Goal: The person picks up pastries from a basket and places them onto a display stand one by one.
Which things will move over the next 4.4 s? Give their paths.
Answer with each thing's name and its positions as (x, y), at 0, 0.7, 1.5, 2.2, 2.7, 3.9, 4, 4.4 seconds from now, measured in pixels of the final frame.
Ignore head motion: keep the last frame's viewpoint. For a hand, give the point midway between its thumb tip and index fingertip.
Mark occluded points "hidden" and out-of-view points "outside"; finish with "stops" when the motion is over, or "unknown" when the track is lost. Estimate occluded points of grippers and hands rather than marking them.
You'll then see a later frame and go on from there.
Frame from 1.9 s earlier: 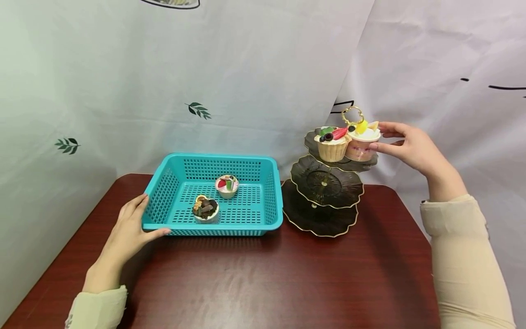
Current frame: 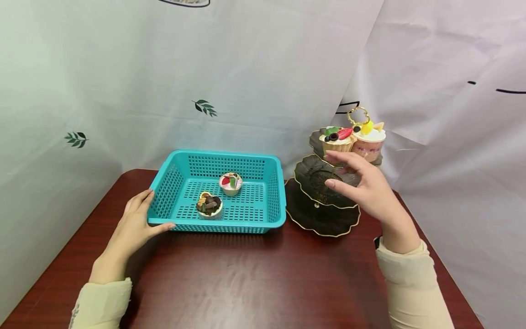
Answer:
right hand: (325, 168) (289, 191) (268, 200) (250, 195) (238, 197) (218, 200) (218, 200) (210, 204)

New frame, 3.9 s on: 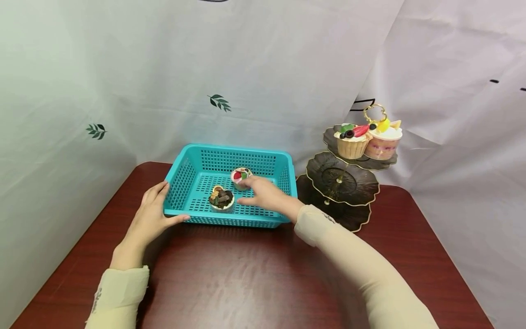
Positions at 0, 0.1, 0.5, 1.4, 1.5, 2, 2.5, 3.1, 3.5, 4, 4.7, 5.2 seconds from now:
chocolate-topped pink cup cake: (222, 199) (222, 199) (222, 199) (221, 197) (220, 197) (220, 198) (221, 199) (224, 196) (224, 194) (226, 191) (234, 182) (240, 179)
right hand: (231, 194) (231, 195) (223, 198) (217, 203) (217, 204) (216, 206) (216, 205) (220, 202) (221, 200) (221, 193) (230, 179) (236, 179)

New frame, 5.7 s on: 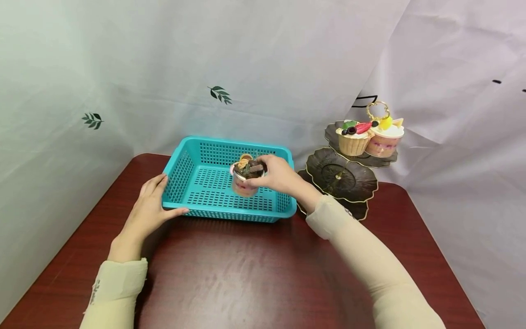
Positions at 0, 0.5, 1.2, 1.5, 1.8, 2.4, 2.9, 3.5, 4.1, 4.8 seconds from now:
chocolate-topped pink cup cake: (247, 176) (257, 179) (279, 178) (284, 178) (294, 178) (307, 177) (321, 179) (336, 177) (339, 176) (340, 174)
right hand: (243, 174) (254, 175) (277, 173) (284, 174) (293, 174) (310, 173) (323, 175) (338, 174) (341, 171) (341, 166)

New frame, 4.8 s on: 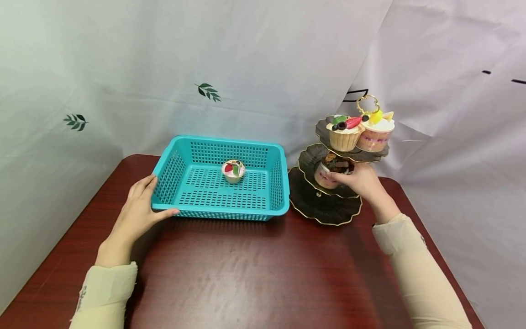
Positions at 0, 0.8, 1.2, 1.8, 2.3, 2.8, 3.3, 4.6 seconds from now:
right hand: (333, 162) (333, 166) (333, 169) (337, 170) (345, 169) (346, 171) (340, 176) (289, 186)

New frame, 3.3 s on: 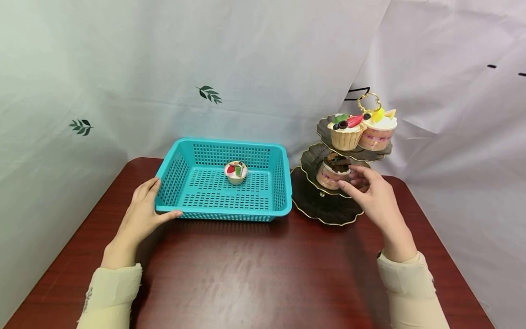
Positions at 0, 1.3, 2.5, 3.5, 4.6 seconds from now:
right hand: (342, 176) (291, 186) (265, 178) (251, 165) (242, 160)

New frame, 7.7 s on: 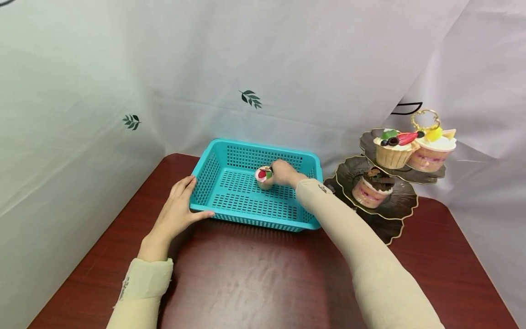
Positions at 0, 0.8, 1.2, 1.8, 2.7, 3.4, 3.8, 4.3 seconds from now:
cream tart with red berry and green leaf: (265, 176) (266, 177) (268, 175) (268, 176) (274, 180) (279, 186) (284, 190) (292, 195)
right hand: (262, 179) (263, 175) (264, 172) (263, 173) (268, 178) (273, 184) (280, 186) (289, 193)

